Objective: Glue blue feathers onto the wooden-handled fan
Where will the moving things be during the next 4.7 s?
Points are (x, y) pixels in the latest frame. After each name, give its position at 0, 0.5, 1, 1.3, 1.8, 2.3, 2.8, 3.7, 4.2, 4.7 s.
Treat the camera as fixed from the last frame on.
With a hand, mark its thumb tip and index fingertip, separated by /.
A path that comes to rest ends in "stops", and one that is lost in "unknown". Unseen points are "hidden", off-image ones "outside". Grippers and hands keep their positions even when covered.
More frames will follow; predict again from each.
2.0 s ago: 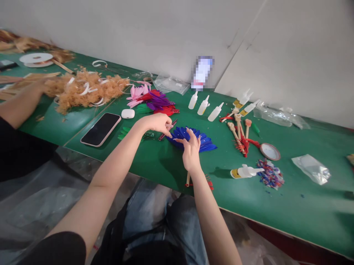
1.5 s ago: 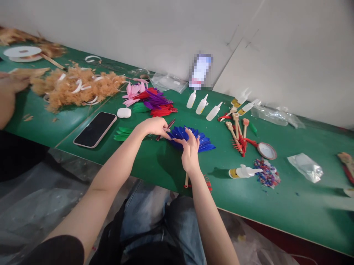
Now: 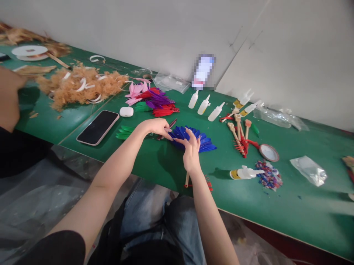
left hand: (172, 141)/(164, 136) (171, 141)/(163, 137) (171, 140)/(171, 136) (171, 139)/(172, 136) (173, 140)/(173, 137) (173, 141)/(173, 139) (173, 141)/(172, 138) (175, 132)/(173, 131) (172, 132)/(168, 131) (173, 139)/(166, 136)
right hand: (187, 140)/(175, 138) (188, 140)/(175, 138) (177, 142)/(175, 140) (178, 142)/(175, 140) (178, 142)/(174, 140) (178, 143)/(174, 141) (178, 144)/(174, 141) (179, 142)/(176, 140) (181, 140)/(174, 139) (183, 138)/(174, 139)

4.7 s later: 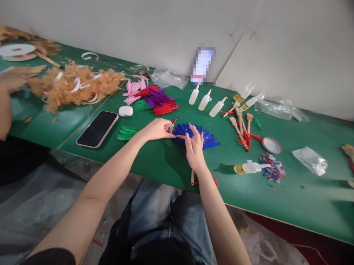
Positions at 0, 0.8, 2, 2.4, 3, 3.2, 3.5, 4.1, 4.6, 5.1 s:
right hand: (187, 136)/(177, 137) (188, 135)/(177, 137) (190, 135)/(186, 126) unknown

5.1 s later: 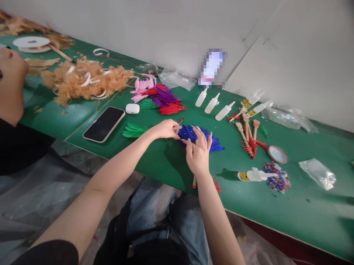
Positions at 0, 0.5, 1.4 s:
left hand: (179, 139)/(175, 135) (180, 139)/(175, 135) (180, 126)/(169, 126)
right hand: (190, 141)/(181, 142) (190, 142)/(181, 142) (204, 143)/(190, 145)

